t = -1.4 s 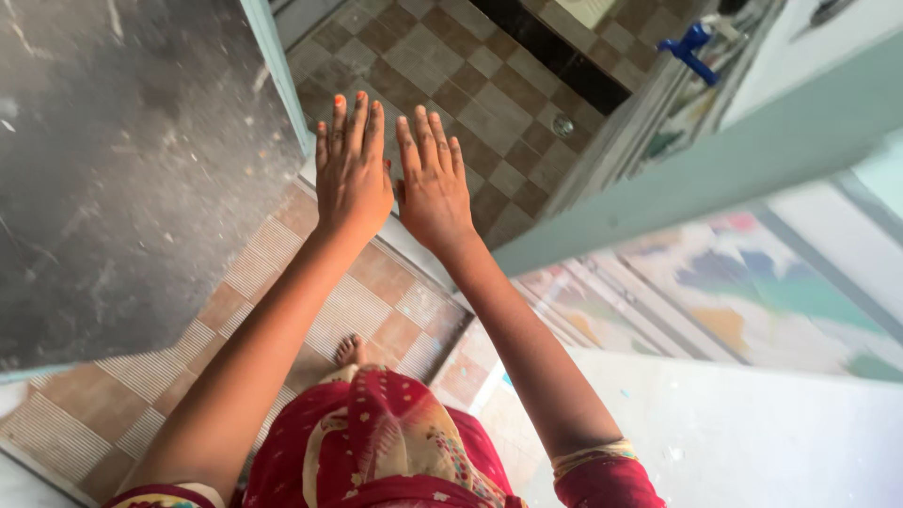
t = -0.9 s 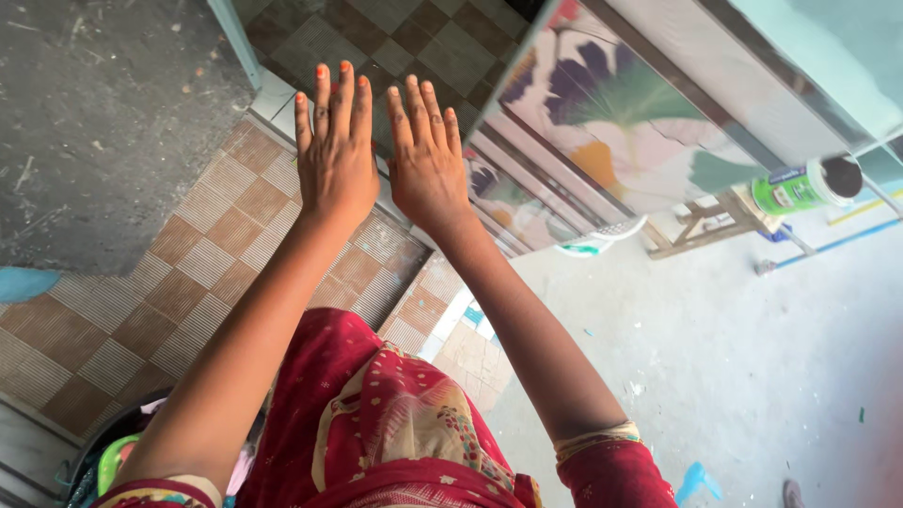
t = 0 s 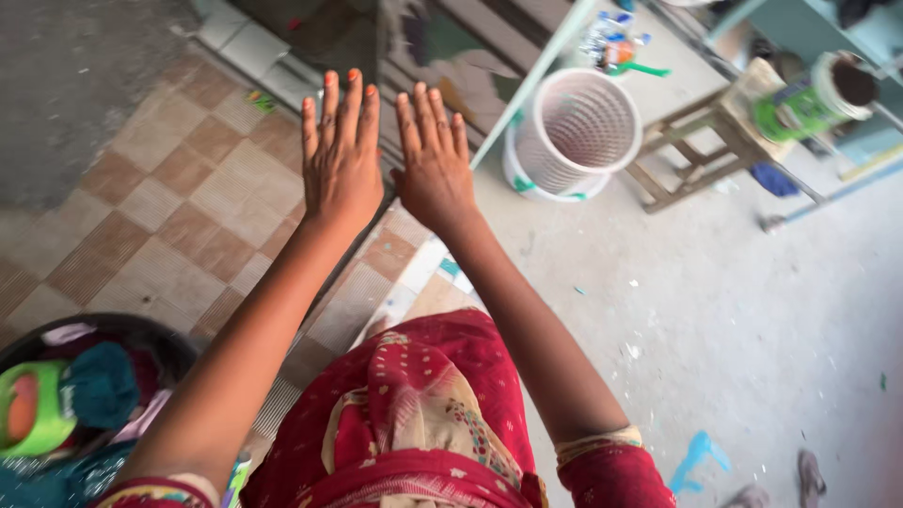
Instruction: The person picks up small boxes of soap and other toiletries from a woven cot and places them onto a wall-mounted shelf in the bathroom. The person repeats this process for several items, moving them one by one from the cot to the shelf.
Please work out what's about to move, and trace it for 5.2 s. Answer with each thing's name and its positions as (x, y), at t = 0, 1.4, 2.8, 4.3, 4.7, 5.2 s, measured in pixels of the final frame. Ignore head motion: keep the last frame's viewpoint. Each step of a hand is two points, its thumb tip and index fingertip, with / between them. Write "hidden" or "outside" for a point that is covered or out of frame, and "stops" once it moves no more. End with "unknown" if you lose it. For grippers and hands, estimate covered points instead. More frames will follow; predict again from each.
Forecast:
left hand: (374, 144)/(367, 88) (740, 294)/(764, 267) outside outside outside outside
right hand: (392, 168)/(403, 92) (752, 309)/(805, 276) outside outside outside outside

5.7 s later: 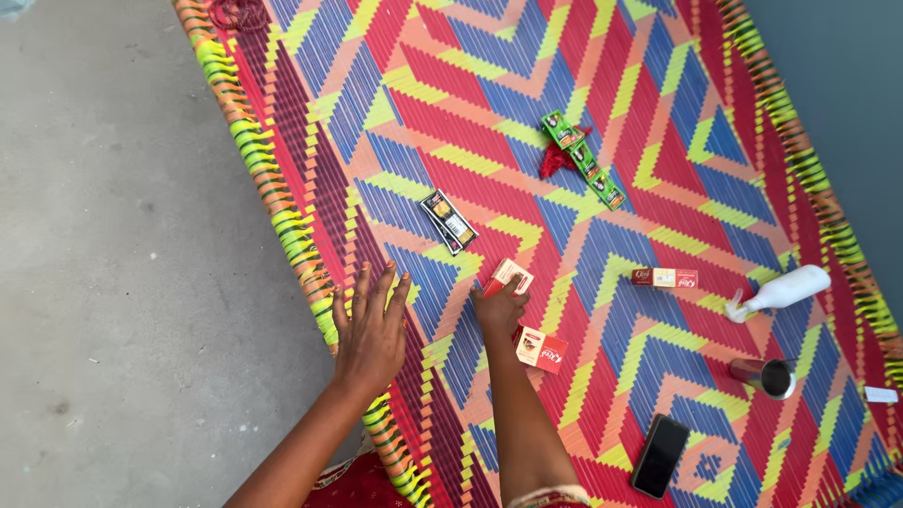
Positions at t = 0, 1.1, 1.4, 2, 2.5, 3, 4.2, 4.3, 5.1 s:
red and cream soap box: (506, 281) (178, 299) outside outside outside outside outside outside hidden
left hand: (398, 323)/(404, 277) (155, 316)/(163, 303) outside outside outside outside outside outside unknown
right hand: (473, 292)/(521, 279) (223, 293)/(237, 251) outside outside outside outside unknown

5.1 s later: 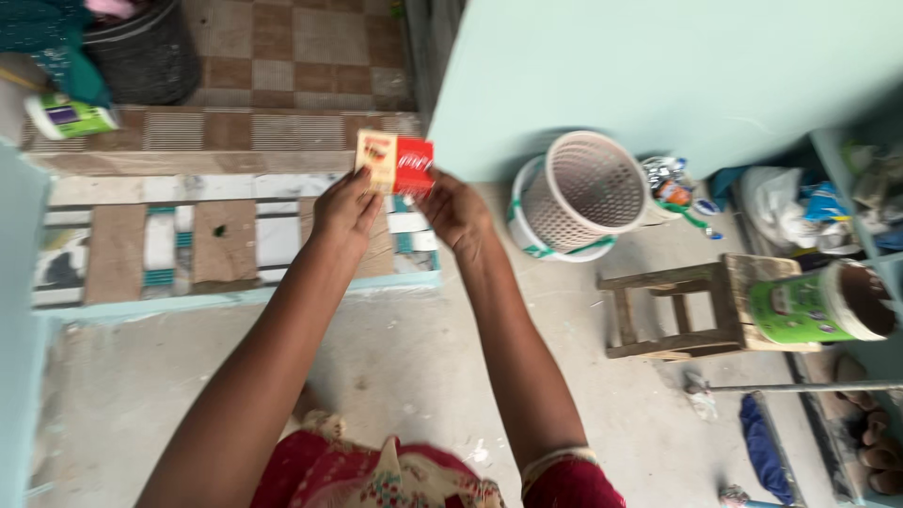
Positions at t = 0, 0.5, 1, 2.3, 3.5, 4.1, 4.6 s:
red and cream soap box: (394, 162) outside outside outside outside outside outside
left hand: (368, 171)/(369, 170) (283, 14)/(292, 20) outside outside outside outside outside
right hand: (437, 170)/(433, 172) (348, 14)/(350, 25) outside outside outside outside outside

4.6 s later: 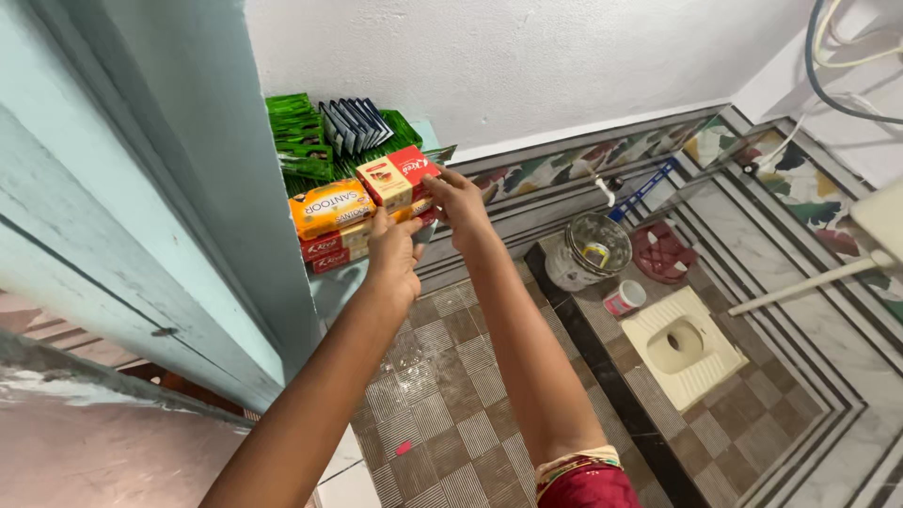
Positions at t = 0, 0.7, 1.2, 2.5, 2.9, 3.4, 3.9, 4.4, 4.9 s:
left hand: (418, 222)/(385, 199) (408, 277)/(386, 254) (394, 330)/(382, 294) outside outside outside outside outside outside
right hand: (429, 179)/(430, 168) (440, 249)/(439, 238) (415, 334)/(422, 309) outside outside outside outside outside outside

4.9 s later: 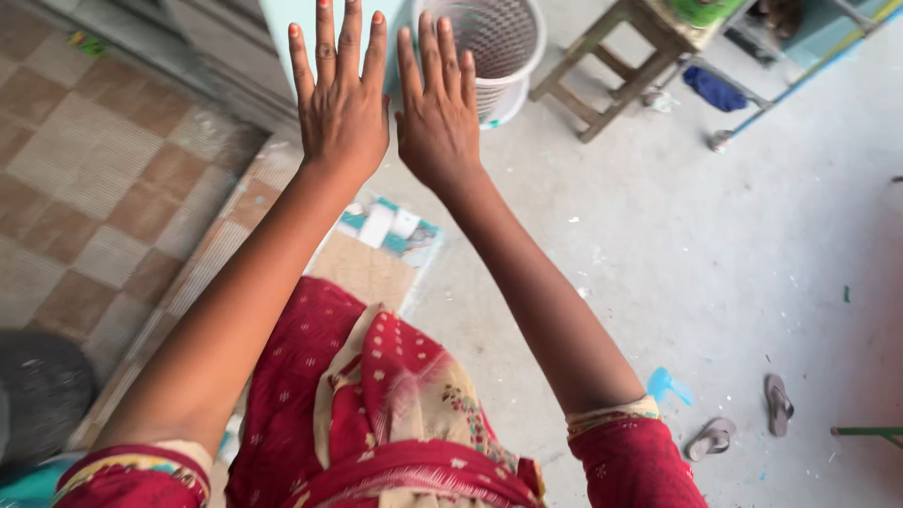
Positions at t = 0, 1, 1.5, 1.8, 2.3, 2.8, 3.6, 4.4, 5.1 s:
left hand: (383, 89)/(374, 18) (726, 170)/(766, 116) (888, 205)/outside outside outside outside outside outside outside
right hand: (404, 105)/(410, 27) (745, 192)/(802, 140) (897, 222)/outside outside outside outside outside outside outside

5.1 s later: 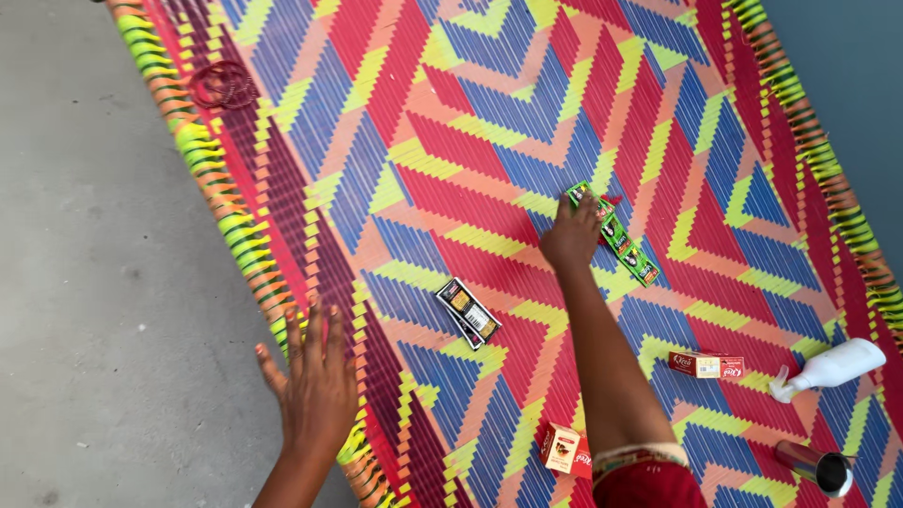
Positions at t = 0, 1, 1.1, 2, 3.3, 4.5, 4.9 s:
strip of green sachets: (614, 234) (322, 347) (255, 389) outside outside outside outside
left hand: (352, 361)/(331, 312) (303, 347)/(305, 338) (275, 360)/(278, 346) unknown
right hand: (551, 229)/(566, 193) (318, 380)/(314, 370) (269, 417)/(265, 401) outside outside outside outside

